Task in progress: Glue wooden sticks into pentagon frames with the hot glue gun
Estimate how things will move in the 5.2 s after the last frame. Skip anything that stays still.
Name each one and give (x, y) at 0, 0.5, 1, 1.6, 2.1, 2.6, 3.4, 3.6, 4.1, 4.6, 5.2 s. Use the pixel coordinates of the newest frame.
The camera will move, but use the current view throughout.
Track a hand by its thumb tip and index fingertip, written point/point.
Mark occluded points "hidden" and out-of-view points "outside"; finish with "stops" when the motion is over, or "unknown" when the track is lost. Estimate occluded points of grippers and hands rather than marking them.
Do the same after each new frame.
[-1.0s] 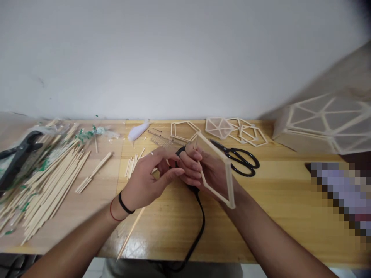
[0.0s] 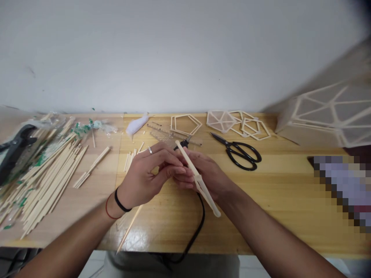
wooden stick pentagon frame: (199, 179) (208, 175) (198, 180) (201, 167) (191, 165) (188, 168) (176, 172) (173, 173) (173, 172) (174, 171) (176, 169)
left hand: (184, 167)/(184, 172) (183, 168)/(192, 168) (181, 165)/(187, 172) (177, 164)/(182, 166) (178, 164)/(179, 166) (178, 166)/(179, 167) (184, 160)/(176, 170) (180, 159)/(177, 171) (180, 159)/(178, 170) (183, 160)/(177, 169) (175, 154)/(171, 168)
right hand: (180, 147)/(186, 165) (182, 145)/(191, 161) (176, 147)/(185, 165) (180, 143)/(191, 157) (180, 141)/(187, 157) (180, 141)/(187, 157) (191, 140)/(187, 161) (190, 142)/(187, 162) (192, 142)/(188, 162) (193, 141)/(188, 161) (193, 139)/(189, 159)

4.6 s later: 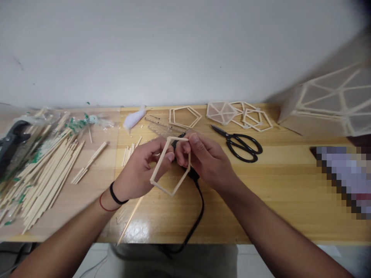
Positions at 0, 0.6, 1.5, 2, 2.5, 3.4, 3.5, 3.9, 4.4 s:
wooden stick pentagon frame: (172, 164) (173, 162) (167, 166) (169, 165) (209, 158) (183, 164) (181, 164) (184, 166) (184, 160)
left hand: (180, 153)/(175, 163) (172, 147)/(168, 162) (180, 149)/(174, 162) (174, 146)/(166, 159) (180, 155)/(176, 158) (171, 153)/(175, 157) (170, 153)/(174, 157) (167, 151)/(170, 155) (179, 160)/(187, 159)
right hand: (191, 133)/(186, 154) (191, 130)/(187, 152) (184, 139)/(180, 159) (185, 136)/(182, 158) (190, 125)/(197, 146) (182, 130)/(187, 151) (181, 131)/(187, 151) (185, 128)/(189, 151) (187, 126)/(190, 147)

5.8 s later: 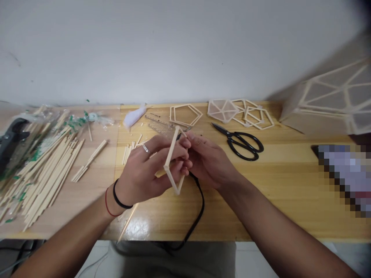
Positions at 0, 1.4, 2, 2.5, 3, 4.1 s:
wooden stick pentagon frame: (176, 160) (174, 161) (173, 158) (171, 161) (172, 161) (162, 162)
left hand: (181, 160)/(188, 157) (178, 158)/(183, 159) (178, 159)/(181, 155) (181, 157)/(182, 158) (178, 157)/(183, 157) (186, 165)/(182, 164)
right hand: (183, 130)/(187, 148) (180, 133)/(186, 150) (186, 129)/(188, 148) (185, 131)/(185, 150) (181, 133)/(185, 150) (181, 162)/(181, 154)

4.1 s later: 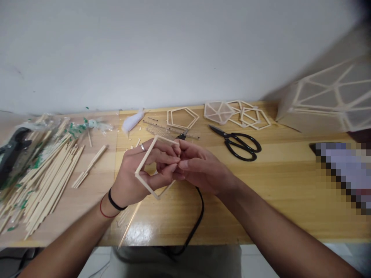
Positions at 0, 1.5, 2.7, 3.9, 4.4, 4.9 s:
wooden stick pentagon frame: (159, 166) (161, 162) (164, 158) (165, 162) (165, 161) (168, 160)
left hand: (182, 168)/(178, 168) (175, 165)/(177, 162) (173, 160)/(176, 159) (170, 157)/(172, 158) (170, 157)/(171, 161) (168, 155)/(171, 155)
right hand: (177, 166)/(178, 158) (176, 160)/(182, 154) (175, 157)/(184, 151) (172, 158)/(181, 154) (173, 159)/(182, 154) (175, 157)/(185, 152)

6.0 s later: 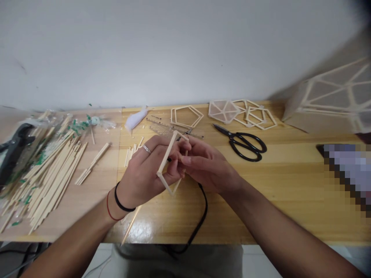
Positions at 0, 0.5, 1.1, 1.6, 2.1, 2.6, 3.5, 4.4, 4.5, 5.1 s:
left hand: (176, 157)/(180, 160) (178, 158)/(185, 153) (175, 155)/(178, 157) (174, 154)/(178, 156) (175, 157)/(181, 158) (173, 156)/(176, 158) (177, 157)/(182, 160) (171, 153)/(179, 154) (172, 154)/(182, 154) (174, 154)/(177, 158)
right hand: (180, 158)/(190, 153) (185, 156)/(193, 150) (180, 158)/(190, 152) (184, 157)/(194, 151) (182, 154)/(193, 149) (179, 158)/(191, 152) (191, 158)/(195, 148) (187, 160)/(195, 151) stops

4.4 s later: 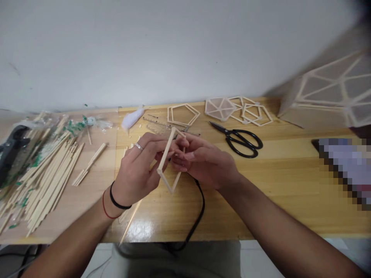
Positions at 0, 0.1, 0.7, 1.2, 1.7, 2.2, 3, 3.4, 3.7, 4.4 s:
wooden stick pentagon frame: (172, 159) (173, 158) (171, 158) (172, 156) (168, 158) (168, 158) (199, 155) (182, 169) (180, 170) (169, 146)
left hand: (167, 152)/(174, 152) (167, 153)/(177, 152) (170, 153)/(173, 156) (172, 156)/(176, 155) (169, 153)/(170, 156) (168, 152)/(170, 155) (178, 163)/(167, 172) (180, 160)/(163, 173) (176, 161)/(162, 174) (144, 125)/(161, 145)
right hand: (182, 158)/(190, 149) (184, 157)/(190, 147) (183, 157)/(188, 148) (185, 155)/(190, 147) (177, 155)/(187, 149) (181, 158)/(188, 149) (204, 150)/(203, 144) (191, 162)/(193, 154) (188, 163)/(190, 154) (182, 131)/(189, 142)

